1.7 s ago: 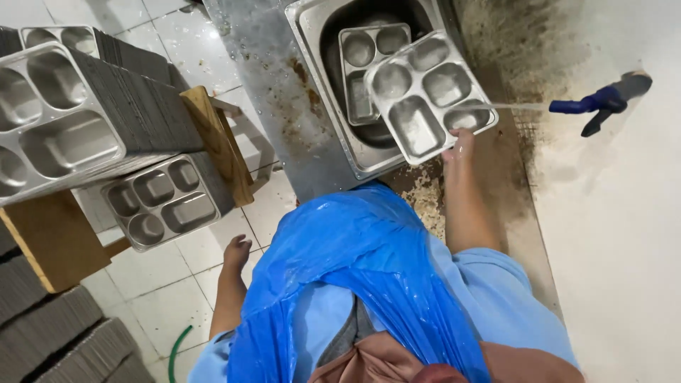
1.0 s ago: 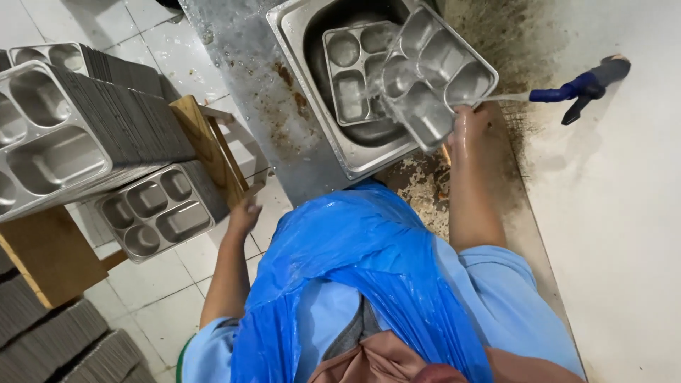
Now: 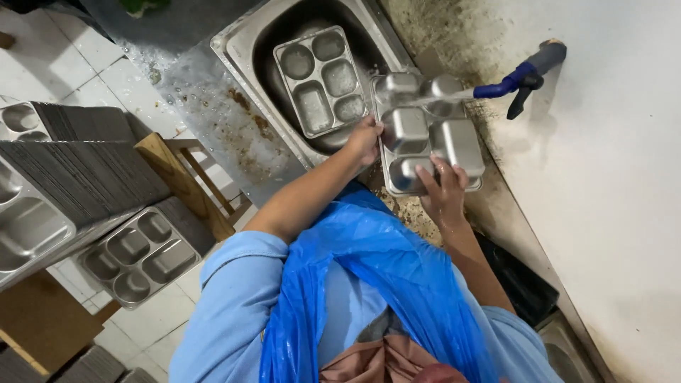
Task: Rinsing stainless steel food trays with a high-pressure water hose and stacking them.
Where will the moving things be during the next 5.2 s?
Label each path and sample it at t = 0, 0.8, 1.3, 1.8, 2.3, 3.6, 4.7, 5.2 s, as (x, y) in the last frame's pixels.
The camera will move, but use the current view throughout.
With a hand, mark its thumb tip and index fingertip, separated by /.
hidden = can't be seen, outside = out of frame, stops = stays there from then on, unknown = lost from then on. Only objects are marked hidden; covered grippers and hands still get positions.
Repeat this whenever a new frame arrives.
steel five-compartment food tray: (428, 133) (429, 139) (389, 103) (380, 82) (379, 94) (319, 115) (125, 283) (150, 251)
left hand: (383, 122)/(381, 114) (388, 135)/(390, 121) (343, 113)/(340, 100) (342, 100)/(335, 86) (328, 99)/(326, 83) (312, 163)/(305, 161) (111, 275)/(101, 288) (239, 269)/(231, 267)
right hand: (423, 175)/(417, 167) (407, 203)/(411, 188) (415, 163)/(453, 146) (434, 130)/(434, 130) (433, 133)/(423, 137) (413, 113)/(398, 109) (322, 151)/(321, 148) (406, 90)/(398, 95)

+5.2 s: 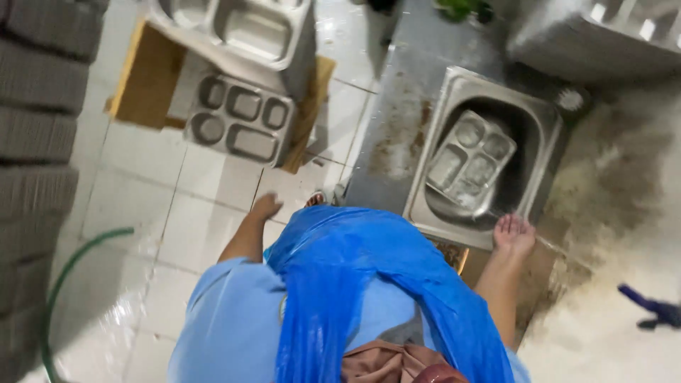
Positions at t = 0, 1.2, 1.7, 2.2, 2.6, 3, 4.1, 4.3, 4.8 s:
steel five-compartment food tray: (471, 159) (471, 159) (471, 159) (497, 162) (486, 184) (509, 207) (525, 197) (525, 200) (534, 202)
left hand: (282, 201)/(274, 192) (269, 254)/(258, 249) (282, 243)/(273, 235) (290, 245)/(281, 238) (283, 250)/(274, 244) (283, 224)/(276, 217) (275, 220)/(269, 216) stops
right hand: (531, 225)/(522, 222) (462, 206)/(465, 211) (467, 201)/(471, 209) (507, 197)/(514, 192) (501, 225)/(497, 226) (515, 258)/(508, 245) (547, 230)/(545, 232) (544, 236)/(546, 239) (553, 252)/(555, 251)

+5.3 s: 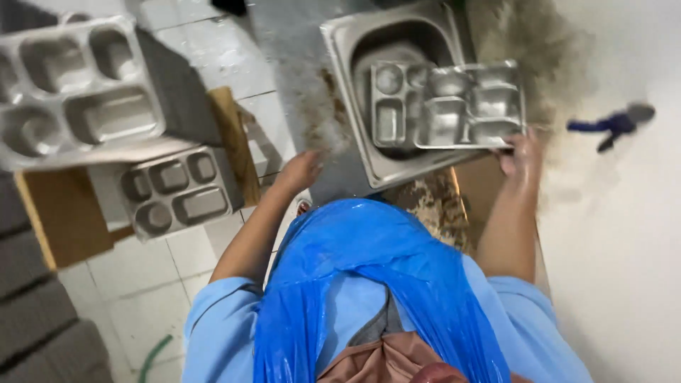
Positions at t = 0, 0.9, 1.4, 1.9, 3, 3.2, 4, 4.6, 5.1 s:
steel five-compartment food tray: (470, 106) (468, 117) (432, 111) (453, 98) (477, 131) (461, 129) (238, 162) (162, 196) (171, 191)
left hand: (318, 166)/(319, 153) (448, 113)/(456, 103) (383, 107)/(387, 104) (399, 109)/(404, 109) (449, 115)/(450, 117) (423, 110)/(425, 113) (229, 195)/(223, 173) (227, 211)/(209, 196) (253, 225)/(247, 215)
right hand: (504, 136)/(516, 120) (533, 123)/(525, 116) (521, 124)/(518, 115) (521, 118)/(517, 109) (538, 116)/(532, 110) (540, 113)/(530, 109) (461, 113)/(462, 108) (443, 112)/(443, 108) (470, 110)/(464, 110)

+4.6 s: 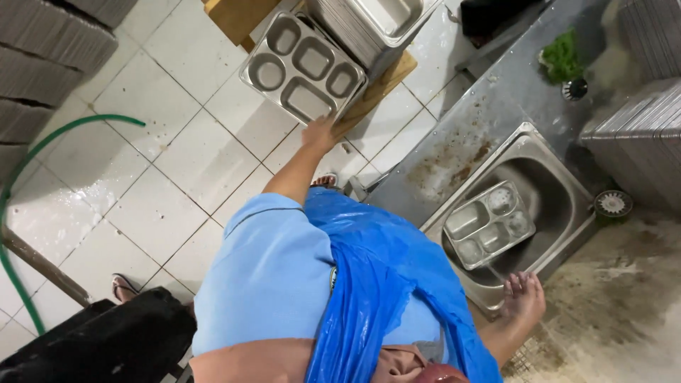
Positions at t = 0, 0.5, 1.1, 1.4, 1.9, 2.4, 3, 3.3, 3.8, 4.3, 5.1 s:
steel five-compartment food tray: (488, 224) (488, 224) (488, 224) (488, 224) (491, 230) (510, 234) (511, 266) (504, 263) (507, 252) (490, 219) (475, 213)
left hand: (330, 139)/(333, 115) (323, 164)/(325, 153) (288, 206)/(281, 196) (297, 200)/(291, 190) (297, 205)/(292, 196) (348, 188)/(347, 178) (483, 270)/(500, 271) (506, 267)/(512, 261) (506, 267)/(514, 251) (507, 236)/(504, 213) (485, 229)/(481, 208)
right hand: (530, 277)/(531, 274) (521, 288)/(518, 283) (481, 257)/(477, 263) (451, 272)/(453, 273) (475, 245)/(482, 263) (500, 256)/(504, 258) (514, 296)/(509, 298) (546, 286)/(541, 288) (526, 264)/(556, 278) (507, 272)/(525, 285) (524, 296)/(512, 307)

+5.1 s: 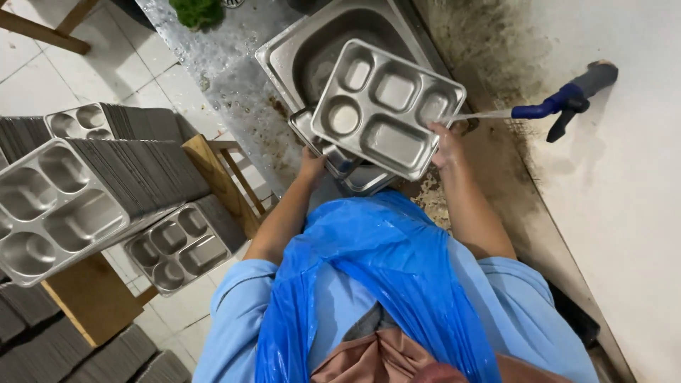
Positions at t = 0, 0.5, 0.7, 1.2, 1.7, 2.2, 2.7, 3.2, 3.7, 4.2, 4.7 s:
steel five-compartment food tray: (325, 144) (333, 130) (322, 126) (275, 141) (281, 161) (278, 164) stops
steel five-compartment food tray: (388, 109) (414, 141) (418, 152) (381, 157) (401, 125) (398, 108) (388, 127) (419, 156) (427, 188) (382, 215) (361, 161)
left hand: (330, 153)/(315, 143) (320, 144)/(312, 138) (306, 134)/(301, 126) (262, 179)/(260, 158) (304, 209)/(302, 207) (266, 227)/(272, 204) (262, 236)/(263, 224) (268, 232)/(269, 222) (266, 236)/(269, 225) (265, 234)/(268, 225) (259, 238)/(262, 227)
right hand: (425, 116)/(444, 120) (459, 151)/(465, 149) (467, 150)/(475, 138) (432, 157)/(433, 158) (446, 136)/(448, 143) (439, 103)/(464, 92) (433, 118)/(443, 104) (457, 155)/(457, 139) (466, 191)/(467, 181) (436, 214)/(440, 203) (421, 158)/(422, 146)

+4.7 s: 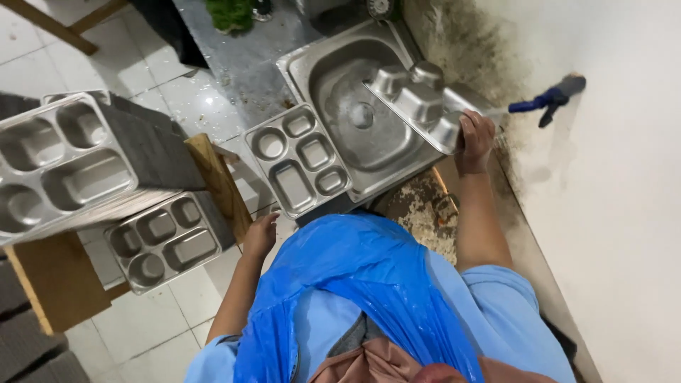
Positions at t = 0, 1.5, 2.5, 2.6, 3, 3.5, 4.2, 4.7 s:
steel five-compartment food tray: (298, 160) (298, 160) (303, 162) (302, 163) (292, 166) (318, 168) (302, 154) (283, 155)
steel five-compartment food tray: (428, 106) (158, 273) (149, 257) stops
left hand: (274, 225)/(278, 215) (208, 272)/(194, 287) (268, 333)/(264, 333) (270, 328)/(262, 329) (279, 238)/(260, 221) (321, 192)/(325, 178) (322, 161)/(309, 142) (285, 168)/(275, 148)
right hand: (461, 128)/(461, 118) (330, 187)/(329, 173) (328, 171)/(347, 159) (329, 174)/(345, 164) (333, 179)/(333, 169) (356, 153)/(361, 153) (312, 161)/(310, 131) (333, 148)/(341, 113)

